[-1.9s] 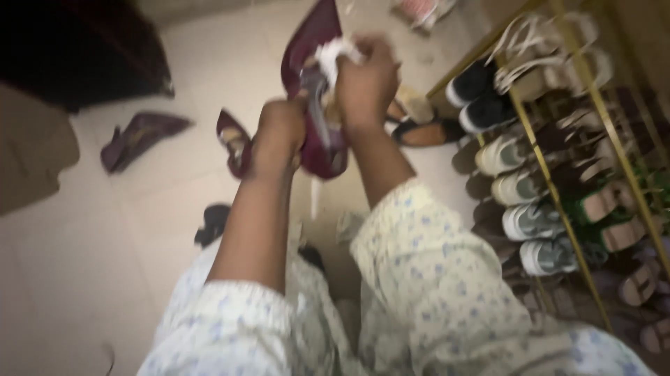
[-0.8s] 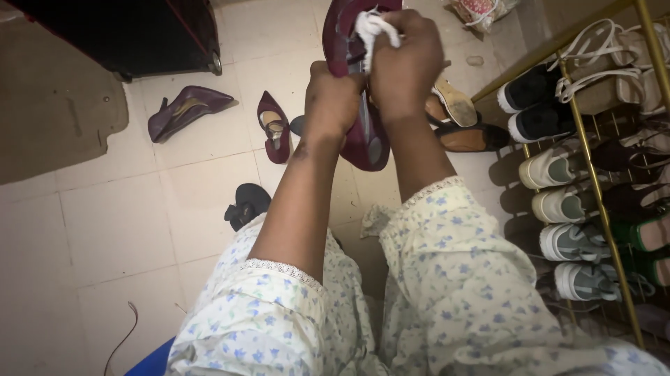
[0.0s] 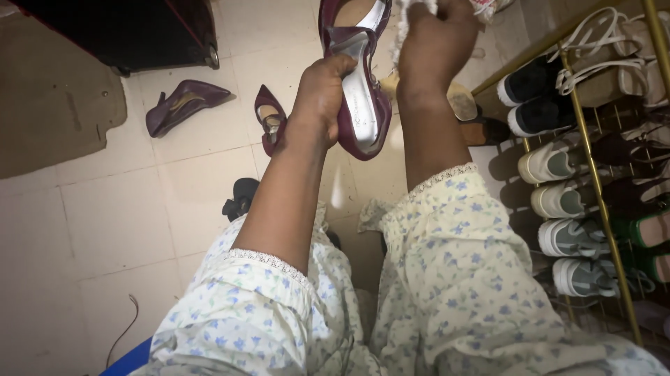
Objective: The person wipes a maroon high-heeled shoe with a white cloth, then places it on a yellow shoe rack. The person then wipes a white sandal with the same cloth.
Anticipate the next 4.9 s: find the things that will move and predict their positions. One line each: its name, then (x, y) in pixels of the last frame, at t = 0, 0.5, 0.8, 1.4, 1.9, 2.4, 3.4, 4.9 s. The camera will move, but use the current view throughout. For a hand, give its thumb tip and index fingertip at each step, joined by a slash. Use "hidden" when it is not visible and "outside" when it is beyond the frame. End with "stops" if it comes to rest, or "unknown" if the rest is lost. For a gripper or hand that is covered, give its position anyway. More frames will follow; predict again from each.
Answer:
maroon strapped high-heeled shoe: (359, 61) (364, 53) (375, 55) (382, 69) (381, 74) (381, 72) (371, 68) (378, 67)
white cloth: (408, 19) (403, 27) (414, 20) (466, 9) (441, 5) (425, 4) outside outside
left hand: (350, 58)/(361, 62) (361, 55)/(378, 61) (371, 64)/(377, 63) (376, 81)/(374, 67) (375, 82)/(371, 67) (383, 78)/(373, 68) (367, 77)/(360, 63) (376, 82)/(379, 80)
right hand: (415, 6)/(424, 6) outside/(425, 8) outside/(436, 0) outside (438, 7)/outside (428, 14)/outside outside (411, 4)/outside

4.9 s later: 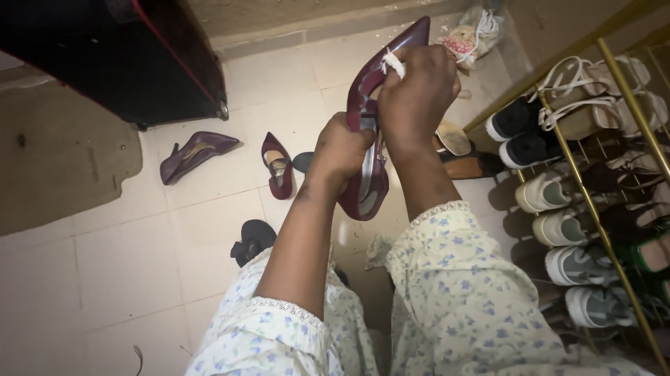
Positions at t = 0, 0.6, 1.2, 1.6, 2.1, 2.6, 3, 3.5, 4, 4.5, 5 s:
white cloth: (394, 64) (393, 65) (388, 74) (392, 78) (392, 72) (406, 63) (412, 60) (390, 68) (383, 74) (415, 64) (420, 59)
left hand: (369, 133)/(371, 130) (372, 133)/(373, 133) (368, 131)/(354, 125) (366, 134)/(343, 123) (353, 134)/(338, 121) (354, 135)/(339, 121) (361, 136)/(348, 123) stops
right hand: (395, 69)/(399, 56) (392, 74)/(397, 57) (393, 82)/(393, 71) (396, 84)/(398, 71) (397, 80)/(398, 65) (407, 68)/(410, 51) (413, 66)/(417, 54) (392, 73)/(395, 62) (390, 80)/(386, 69) (418, 67)/(421, 58) (421, 64)/(424, 53)

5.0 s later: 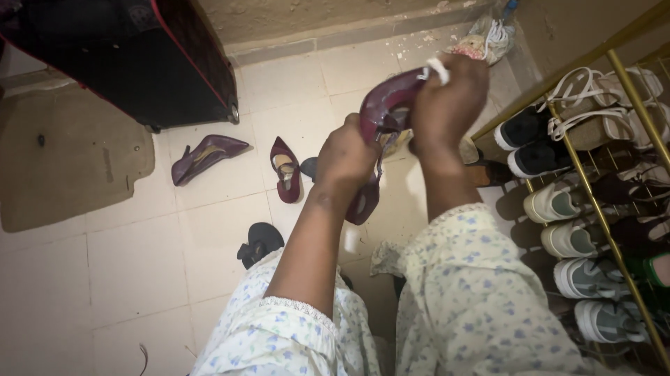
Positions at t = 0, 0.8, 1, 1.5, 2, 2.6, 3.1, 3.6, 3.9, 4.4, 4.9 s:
maroon strapped high-heeled shoe: (384, 129) (386, 129) (377, 127) (380, 128) (380, 123) (380, 125) (376, 130) (385, 130) (384, 120) (366, 111) (345, 105)
white cloth: (437, 71) (451, 69) (411, 76) (421, 60) (425, 68) (408, 78) (395, 83) (460, 70) (445, 80) (388, 85) (365, 115)
left hand: (374, 144)/(361, 130) (375, 145)/(361, 127) (373, 140)/(361, 127) (379, 139)/(370, 130) (373, 139)/(366, 129) (376, 138)/(370, 127) (374, 127)/(367, 128) (373, 146)/(367, 134) (373, 140)/(375, 128) (364, 130)/(361, 124) (341, 117)/(327, 119)
right hand: (437, 75)/(442, 65) (449, 71)/(458, 66) (401, 74)/(416, 67) (427, 75)/(425, 57) (433, 83)/(427, 61) (419, 87)/(410, 73) (404, 95)/(396, 80) (467, 61)/(468, 48) (452, 61)/(460, 47) (389, 92)/(386, 78) (369, 116)/(362, 107)

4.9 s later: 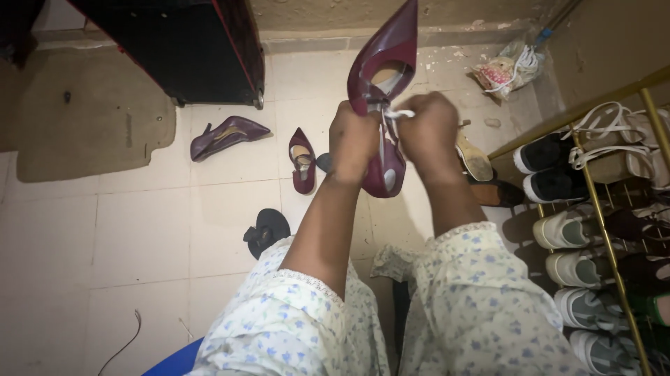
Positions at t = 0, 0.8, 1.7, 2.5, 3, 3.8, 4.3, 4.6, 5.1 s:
maroon strapped high-heeled shoe: (381, 102) (364, 100) (336, 85) (263, 92) (152, 127) (173, 120) (166, 113) stops
white cloth: (399, 115) (408, 109) (415, 118) (325, 115) (242, 127) (228, 128) (215, 128) (214, 132) (213, 136)
left hand: (376, 113)/(361, 114) (361, 102)/(347, 111) (347, 97)/(323, 97) (273, 101)/(272, 102) (176, 132)/(180, 119) (176, 121)/(196, 117) (154, 116)/(177, 110) (156, 120)/(177, 113) (158, 119)/(181, 115)
right hand: (404, 116)/(398, 107) (404, 107)/(404, 100) (414, 116)/(412, 106) (312, 122)/(304, 106) (240, 148)/(219, 120) (221, 140)/(200, 120) (201, 139)/(180, 124) (196, 143)/(176, 130) (201, 143)/(177, 134)

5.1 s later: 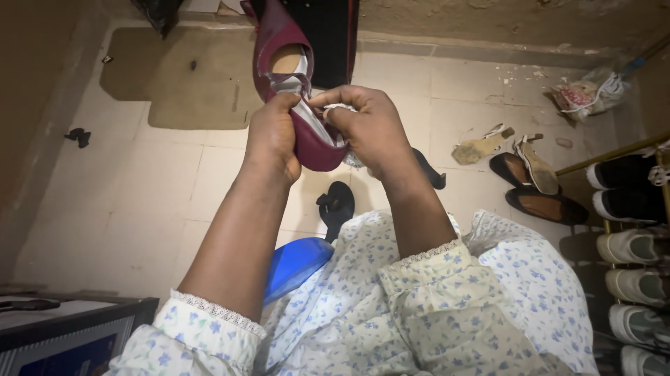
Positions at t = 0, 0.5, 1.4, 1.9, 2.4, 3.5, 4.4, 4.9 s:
maroon strapped high-heeled shoe: (293, 92) (292, 98) (324, 140) (328, 154) (334, 157) (376, 127) (387, 134) (347, 118)
maroon strapped high-heeled shoe: (368, 147) (368, 147) (368, 147) (368, 147) hidden (357, 128) (339, 137) (328, 151)
white cloth: (339, 111) (335, 108) (338, 158) (342, 170) (343, 168) (382, 129) (386, 143) (354, 148)
left hand: (292, 93)/(305, 94) (291, 97)/(303, 98) (289, 161)/(290, 151) (305, 203)/(299, 201) (292, 190)/(289, 187) (377, 163)/(369, 151) (321, 170)/(317, 163) (307, 170)/(306, 164)
right hand: (329, 115)/(312, 105) (319, 129)/(325, 127) (330, 174)/(333, 162) (332, 186)/(340, 168) (327, 185)/(340, 166) (371, 141)/(383, 136) (380, 150)/(383, 134) (348, 123)/(348, 118)

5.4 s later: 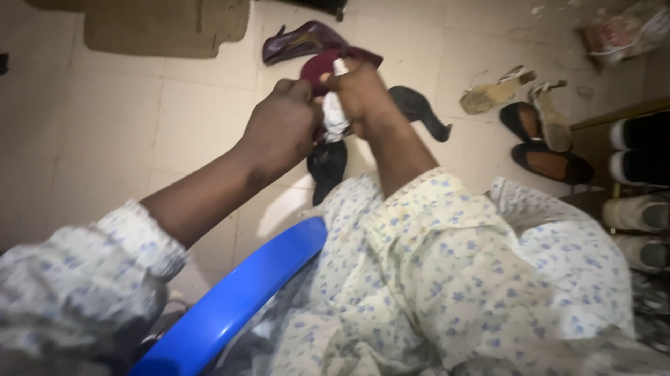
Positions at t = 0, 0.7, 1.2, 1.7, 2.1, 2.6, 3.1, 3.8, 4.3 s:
maroon strapped high-heeled shoe: (330, 67) (318, 153) (319, 150) (318, 150) (320, 152) (322, 100) (315, 103) (334, 72) (369, 16)
maroon strapped high-heeled shoe: (318, 117) (300, 157) (284, 157) (272, 171) (274, 179) (292, 146) (278, 156) (293, 112) (312, 26)
white cloth: (335, 110) (323, 136) (314, 100) (308, 100) (313, 102) (350, 64) (324, 106) (338, 84) (373, 52)
left hand: (311, 131)/(316, 118) (311, 160)/(319, 68) (316, 149)/(296, 99) (305, 154)/(309, 109) (308, 162)/(317, 135) (329, 126)/(331, 102) (317, 140)/(314, 119) (312, 114)/(312, 83) (321, 45)/(327, 30)
right hand: (324, 77)/(321, 69) (298, 114)/(290, 97) (304, 119)/(301, 99) (304, 127)/(303, 106) (300, 122)/(300, 106) (341, 76)/(347, 61) (310, 123)/(316, 104) (325, 107)/(331, 80) (352, 74)/(358, 39)

